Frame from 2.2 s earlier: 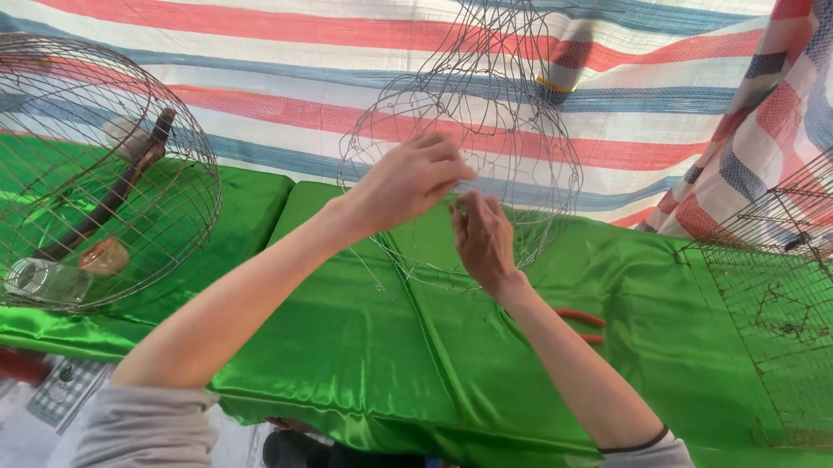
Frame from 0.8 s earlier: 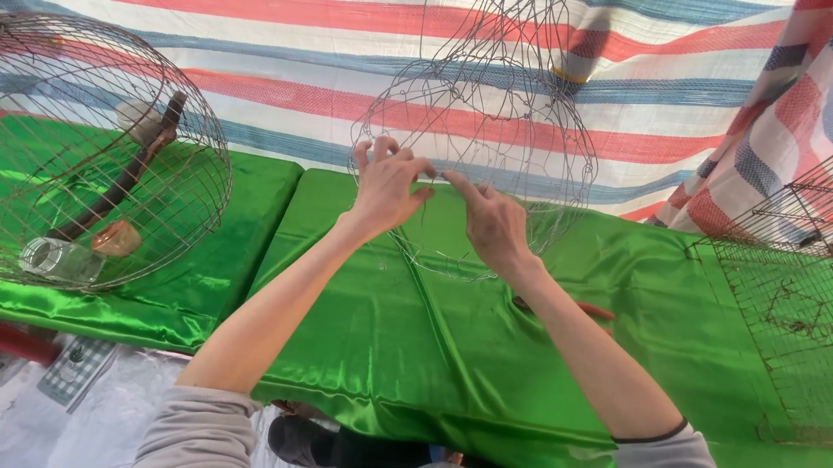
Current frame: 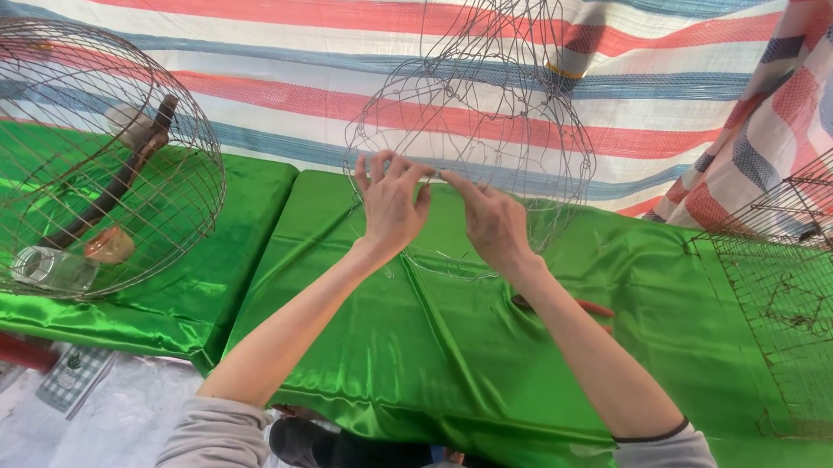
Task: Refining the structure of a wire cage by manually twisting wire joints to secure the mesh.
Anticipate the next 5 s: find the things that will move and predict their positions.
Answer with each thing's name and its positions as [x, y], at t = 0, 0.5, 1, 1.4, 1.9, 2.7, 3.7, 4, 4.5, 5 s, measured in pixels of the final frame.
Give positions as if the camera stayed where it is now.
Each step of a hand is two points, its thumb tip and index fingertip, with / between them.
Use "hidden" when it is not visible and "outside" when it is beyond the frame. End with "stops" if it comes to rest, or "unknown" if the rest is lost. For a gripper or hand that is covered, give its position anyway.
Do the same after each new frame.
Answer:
left hand: [426, 186]/[433, 173] [415, 157]/[440, 180] [420, 152]/[440, 179] [421, 166]/[427, 175] [425, 163]/[425, 171] [423, 161]/[439, 175] [415, 157]/[434, 171] [419, 158]/[446, 161] [449, 156]/[447, 170] [450, 157]/[452, 167]
right hand: [470, 193]/[445, 172] [472, 189]/[459, 172] [479, 199]/[467, 181] [475, 196]/[464, 184] [475, 194]/[464, 183] [459, 191]/[454, 178] [474, 208]/[463, 186] [454, 196]/[448, 192] [458, 155]/[439, 160] [458, 159]/[471, 145]

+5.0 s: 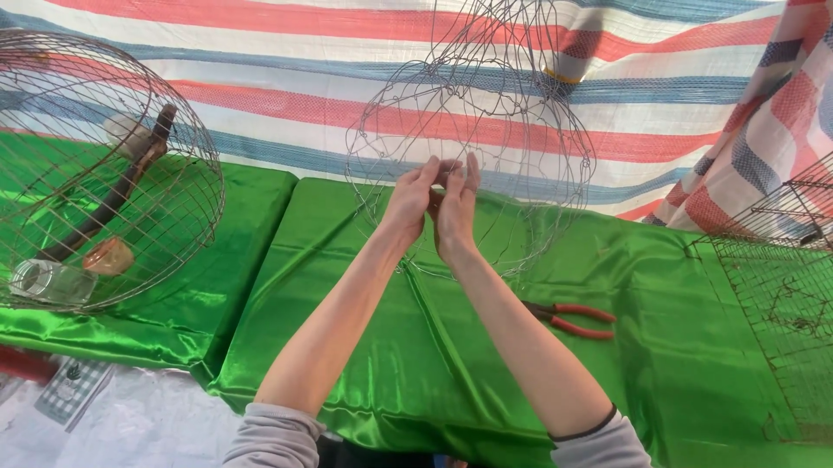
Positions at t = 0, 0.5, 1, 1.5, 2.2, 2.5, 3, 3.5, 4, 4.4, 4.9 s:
left hand: [452, 165]/[454, 175] [447, 162]/[455, 171] [444, 163]/[458, 171] [434, 155]/[453, 162] [453, 181]/[452, 171] [451, 182]/[456, 173] [449, 181]/[455, 169] [427, 188]/[434, 172] [422, 195]/[426, 174] [456, 279]/[456, 267] [455, 250]/[463, 247]
right hand: [459, 167]/[473, 152] [457, 174]/[474, 155] [453, 178]/[464, 153] [446, 188]/[433, 182] [532, 205]/[528, 184] [525, 209]/[524, 178] [528, 208]/[526, 178] [534, 242]/[528, 221] [497, 263]/[489, 254] [504, 258]/[493, 253] [496, 267]/[491, 258]

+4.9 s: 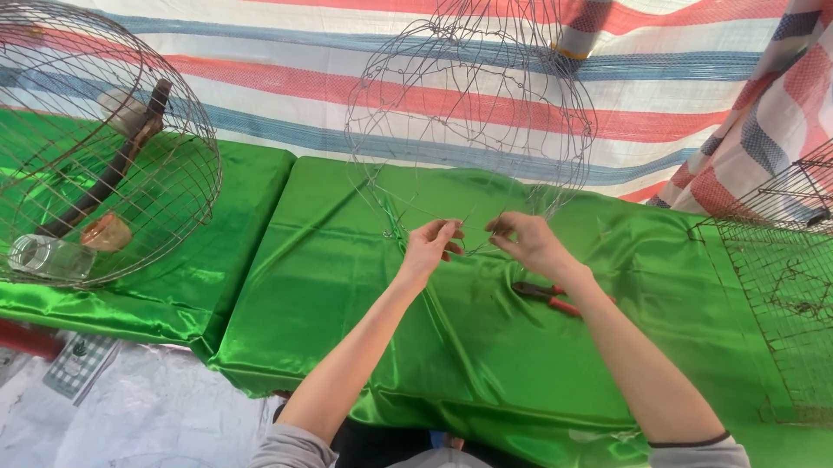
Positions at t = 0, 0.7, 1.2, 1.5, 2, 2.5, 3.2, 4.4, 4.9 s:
left hand: [452, 225]/[460, 223] [459, 233]/[459, 228] [459, 232]/[458, 227] [460, 229]/[459, 223] [462, 229]/[460, 224] [463, 225]/[462, 220] [469, 258]/[462, 239] [453, 253]/[458, 253] [451, 250]/[451, 243]
right hand: [493, 242]/[488, 234] [460, 230]/[462, 223] [502, 234]/[496, 205] [517, 239]/[511, 218] [512, 250]/[513, 223] [479, 231]/[477, 214] [466, 219]/[461, 223] [460, 213]/[457, 221] [482, 256]/[480, 234]

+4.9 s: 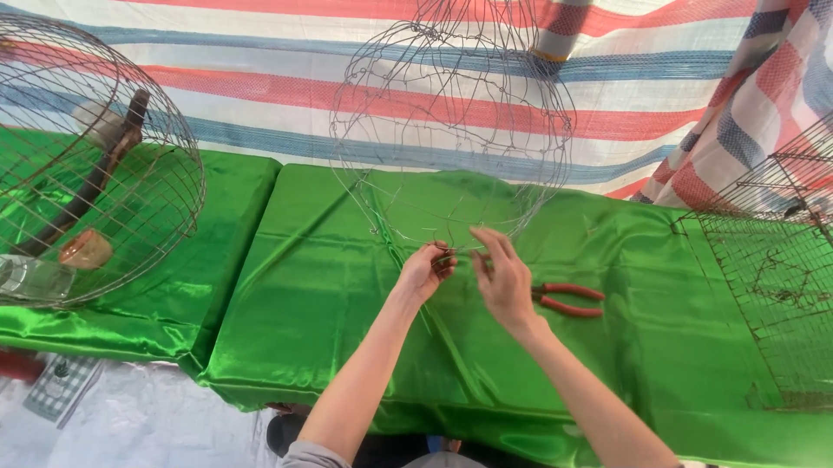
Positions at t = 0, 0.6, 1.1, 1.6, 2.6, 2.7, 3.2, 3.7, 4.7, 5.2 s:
left hand: [442, 251]/[442, 245] [436, 243]/[436, 237] [432, 234]/[439, 237] [431, 236]/[437, 237] [450, 240]/[464, 244] [448, 240]/[462, 243] [444, 240]/[460, 242] [444, 247]/[462, 249] [436, 254]/[457, 256] [440, 254]/[455, 258]
right hand: [473, 256]/[471, 234] [450, 247]/[477, 233] [461, 250]/[474, 235] [473, 254]/[470, 247] [481, 262]/[488, 237] [493, 266]/[492, 244] [519, 267]/[507, 263] [524, 271]/[512, 268] [484, 255]/[473, 240] [463, 255]/[462, 226]

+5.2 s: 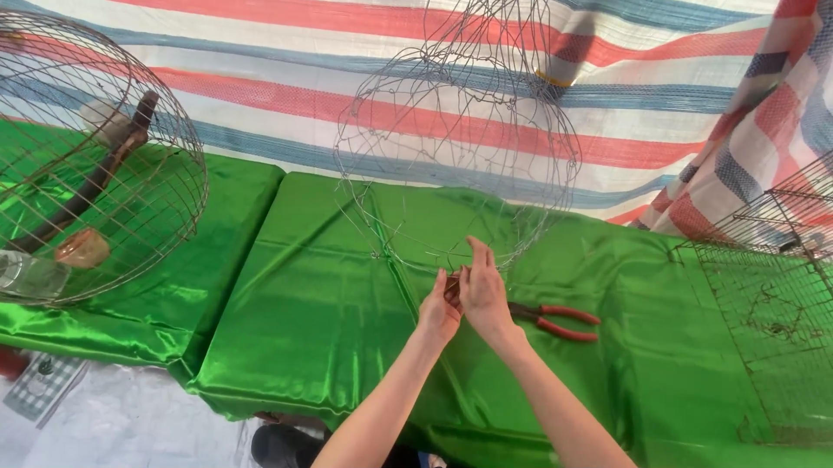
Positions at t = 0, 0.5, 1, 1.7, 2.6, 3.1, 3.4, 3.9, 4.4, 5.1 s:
left hand: [442, 269]/[457, 274] [445, 284]/[448, 288] [459, 268]/[456, 257] [457, 266]/[462, 261] [445, 243]/[452, 244] [443, 241]/[449, 244] [450, 247]/[448, 244] [450, 249]/[447, 244] [454, 251]/[447, 241] [457, 273]/[457, 265]
right hand: [466, 273]/[467, 244] [453, 257]/[449, 256] [454, 253]/[451, 249] [452, 252]/[449, 251] [453, 257]/[462, 236] [457, 263]/[473, 226] [460, 302]/[461, 274] [471, 274]/[468, 254] [453, 247]/[450, 251] [458, 240]/[453, 243]

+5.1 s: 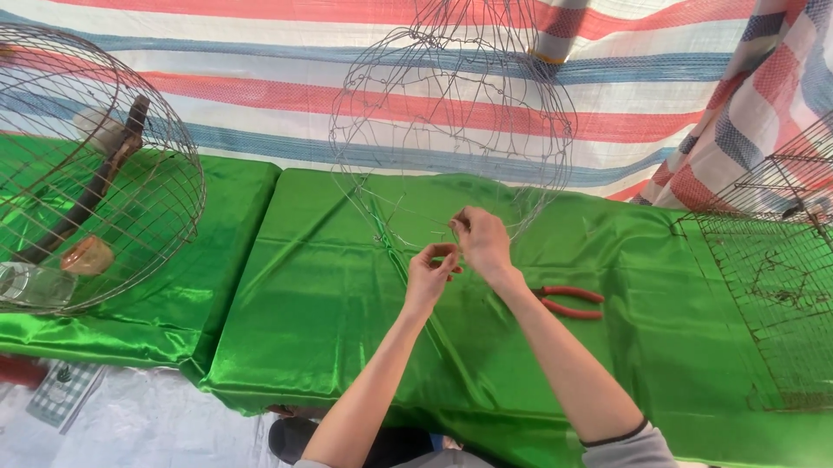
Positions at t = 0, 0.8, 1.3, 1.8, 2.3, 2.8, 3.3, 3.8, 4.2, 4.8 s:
left hand: [456, 256]/[456, 248] [449, 245]/[453, 238] [439, 254]/[441, 249] [445, 253]/[445, 249] [444, 256]/[442, 254] [450, 264]/[442, 261] [453, 256]/[441, 260] [449, 253]/[435, 256] [441, 254]/[438, 251] [434, 242]/[429, 247]

